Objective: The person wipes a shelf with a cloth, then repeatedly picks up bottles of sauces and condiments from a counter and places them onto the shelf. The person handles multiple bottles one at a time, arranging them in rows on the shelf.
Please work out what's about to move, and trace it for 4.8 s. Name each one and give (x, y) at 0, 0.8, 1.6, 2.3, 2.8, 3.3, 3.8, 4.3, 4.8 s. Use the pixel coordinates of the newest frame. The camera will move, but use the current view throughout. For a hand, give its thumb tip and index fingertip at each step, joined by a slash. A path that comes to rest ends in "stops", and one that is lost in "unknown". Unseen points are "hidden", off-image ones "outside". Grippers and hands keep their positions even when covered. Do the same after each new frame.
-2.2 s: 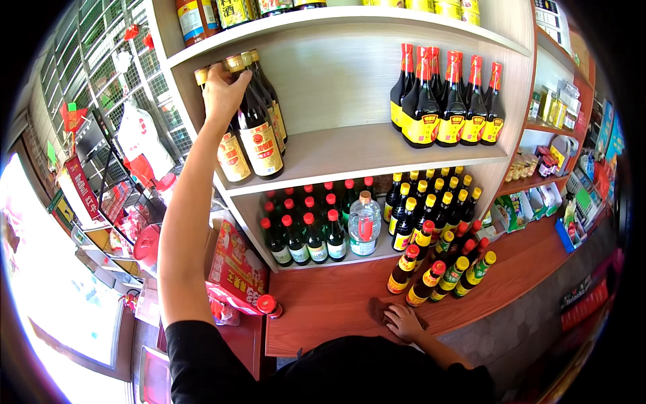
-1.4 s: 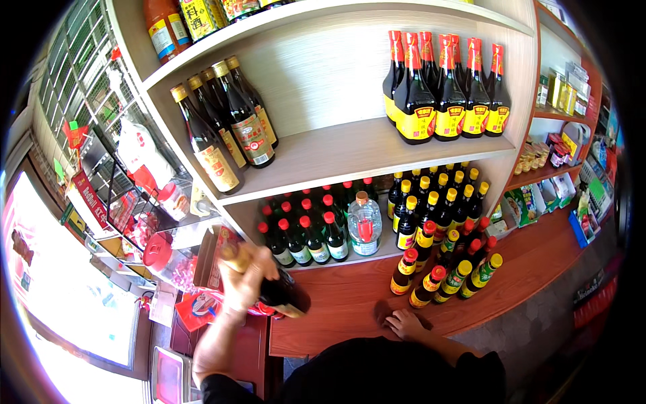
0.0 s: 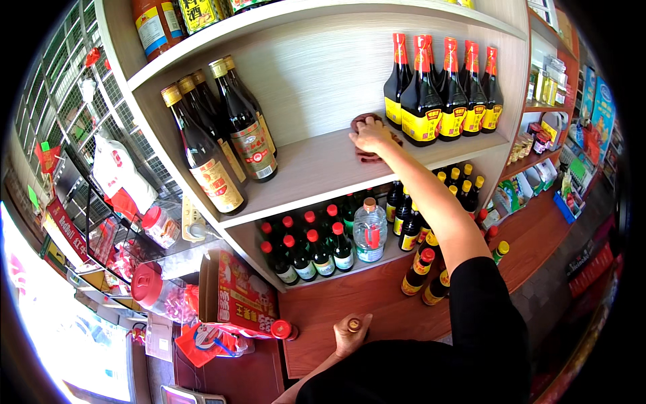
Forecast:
brown cloth: (371, 139) (343, 181) (370, 149) (375, 144) (380, 144) (376, 144) (379, 143) (362, 142) (315, 167)
dark bottle with gold cap and cream-red label: (352, 331) (398, 315) stops
dark bottle with pale gold cap and orange label: (247, 131) (247, 131) (239, 137) (319, 312) (352, 326) stops
dark bottle with gold cap and yellow label: (207, 162) (207, 162) (207, 162) (207, 162) (207, 162) (207, 162) (206, 164) (193, 246) (295, 353)
left hand: (370, 317)/(364, 325) (414, 320)/(404, 295) (228, 75)/(224, 82) (321, 290)/(318, 303) (368, 312)/(360, 324) (348, 319)/(330, 285) (194, 107)/(170, 110) (138, 217)/(151, 214) (286, 343)/(284, 343)
right hand: (350, 135)/(360, 126) (318, 180)/(306, 175) (357, 144)/(359, 137) (360, 141)/(360, 131) (363, 141)/(364, 129) (361, 142)/(362, 131) (362, 139)/(368, 131) (339, 143)/(343, 130) (286, 176)/(281, 159)

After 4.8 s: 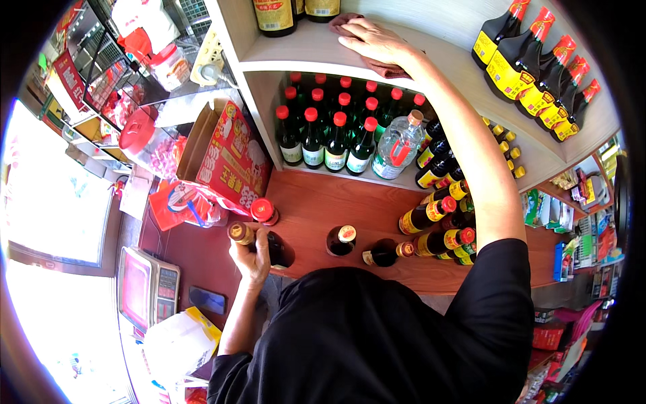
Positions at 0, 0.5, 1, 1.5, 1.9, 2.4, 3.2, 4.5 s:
brown cloth: (376, 50) (360, 68) (443, 65) (375, 51) (435, 73) (444, 66) (440, 61) (383, 60)
dark bottle with gold cap and yellow label: (266, 245) (293, 238) (305, 242) stops
dark bottle with gold cap and yellow label: (322, 8) (322, 8) (322, 8) (322, 8) outside outside (310, 178) (333, 191)
left hand: (261, 229)/(259, 228) (296, 227)/(293, 226) (321, 247)/(308, 232) (282, 74)/(268, 39) outside outside (323, 157)/(319, 156) outside
right hand: (340, 42)/(340, 25) (320, 53)/(314, 45) (426, 47)/(429, 40) (347, 36)/(350, 28) (414, 53)/(416, 47) (427, 49)/(434, 45) (421, 45)/(429, 39) (348, 50)/(347, 39)

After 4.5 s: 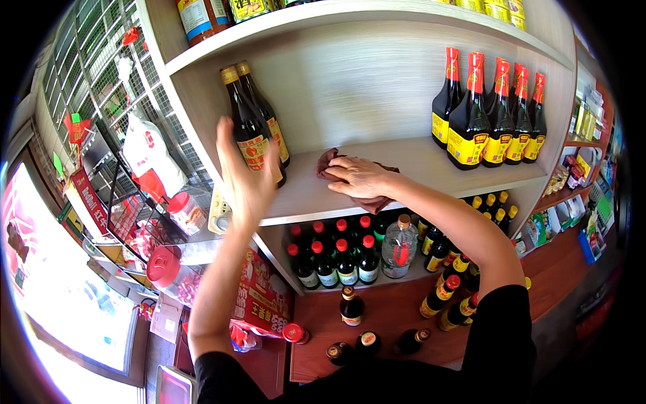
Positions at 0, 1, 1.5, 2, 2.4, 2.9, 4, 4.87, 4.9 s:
brown cloth: (361, 184) (409, 159) (411, 155) (404, 156) (370, 161) (381, 194) (408, 161) (304, 167) (305, 167)
dark bottle with gold cap and yellow label: (252, 136) (232, 303) (302, 360) stops
dark bottle with gold cap and yellow label: (266, 121) (266, 121) (266, 121) (266, 121) (266, 121) (266, 121) (157, 289) (240, 379) (239, 378)
left hand: (274, 145)/(222, 122) (217, 278)/(210, 270) (293, 351)/(290, 350) (297, 352)/(295, 350) (312, 363)/(290, 352) (274, 160)/(250, 135) (60, 270)/(74, 298) (219, 366)/(228, 374) (218, 364)/(227, 371)
right hand: (331, 188)/(328, 173) (390, 158)/(388, 143) (390, 154)/(389, 136) (381, 155)/(385, 138) (345, 163)/(350, 147) (352, 194)/(348, 179) (385, 159)/(388, 146) (279, 160)/(278, 153) (279, 160)/(278, 153)

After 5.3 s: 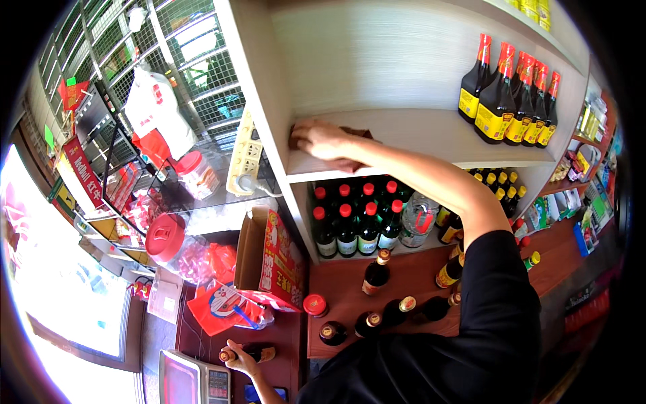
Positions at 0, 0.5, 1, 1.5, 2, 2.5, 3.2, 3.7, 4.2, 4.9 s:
brown cloth: (338, 147) (419, 162) (425, 131) (428, 130) (343, 10) (253, 58) (503, 46) (342, 14) (263, 148) (329, 86)
left hand: (228, 341)/(237, 347) (228, 331)/(241, 349) (229, 329)/(240, 344) (225, 331)/(237, 347) (225, 333)/(234, 346) (232, 336)/(240, 348) (239, 336)/(238, 341) (238, 342)/(233, 344) (246, 348)/(237, 349) (260, 324)/(249, 324)
right hand: (298, 143)/(294, 139) (387, 134)/(378, 134) (406, 110)/(409, 113) (406, 116)/(402, 111) outside (249, 17)/(242, 15) (527, 26)/(525, 16) outside (259, 137)/(255, 144) (324, 88)/(325, 89)

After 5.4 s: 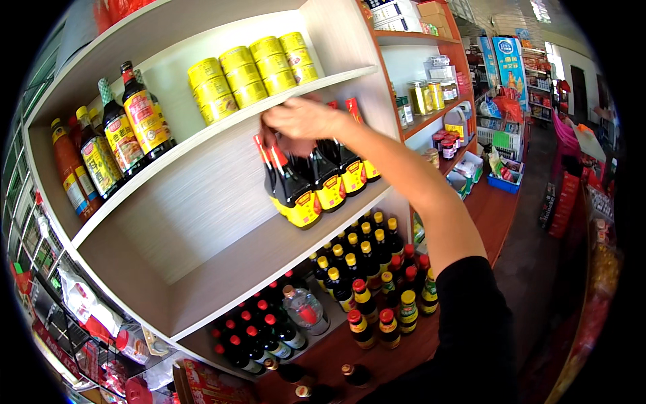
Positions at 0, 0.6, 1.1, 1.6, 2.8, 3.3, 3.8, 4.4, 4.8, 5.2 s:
brown cloth: (295, 131) (386, 147) (367, 227) (278, 237) (152, 305) (253, 294) (379, 359) (396, 366) (388, 368) (383, 369)
dark bottle with gold cap and yellow label: hidden hidden outside outside outside outside outside outside (134, 360) (166, 286)
right hand: (288, 131)/(273, 122) (385, 141)/(384, 135) (345, 196)/(334, 197) (263, 234)/(265, 225) (139, 282)/(127, 266) (251, 291)/(239, 285) (392, 353)/(380, 346) (394, 369)/(385, 358) (384, 365)/(378, 356) (395, 369)/(387, 360)

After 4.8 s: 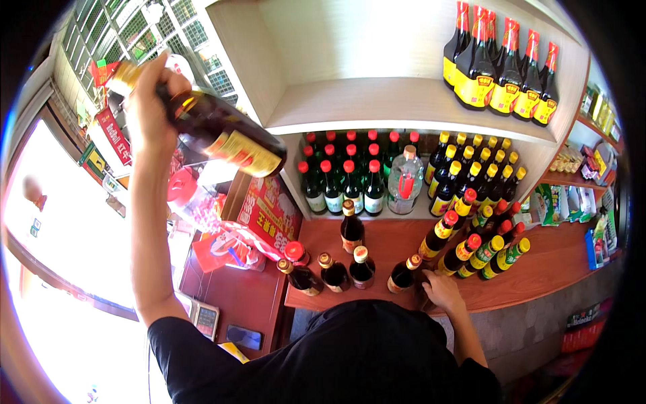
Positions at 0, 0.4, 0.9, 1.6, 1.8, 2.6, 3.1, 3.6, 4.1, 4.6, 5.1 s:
dark bottle with gold cap and cream-red label: (403, 275) (403, 275) (403, 275) (403, 275) (403, 275) (403, 275) (403, 274) (411, 269) (416, 148) (324, 58) (290, 67)
dark bottle with gold cap and yellow label: (214, 128) (300, 72) (306, 64) (296, 57) (288, 56) (285, 57) (289, 63) (289, 63) (289, 63) (289, 63) hidden
left hand: (160, 56)/(159, 79) (289, 8)/(291, 20) (302, 21)/(293, 25) (315, 73)/(273, 50) (304, 70)/(266, 52) (298, 72)/(268, 51) (287, 219)/(292, 196) (282, 261)/(286, 237) (408, 212)/(380, 124) (347, 85)/(305, 49) (306, 71)/(273, 60)
right hand: (425, 285)/(427, 272) (441, 297)/(442, 282) (450, 300)/(453, 285) (437, 292)/(438, 279) (438, 294)/(440, 281) (422, 292)/(432, 269) (404, 273)/(410, 256) (403, 249)/(410, 258) (382, 69)/(398, 88) (289, 7)/(303, 18) (297, 57)/(305, 49)

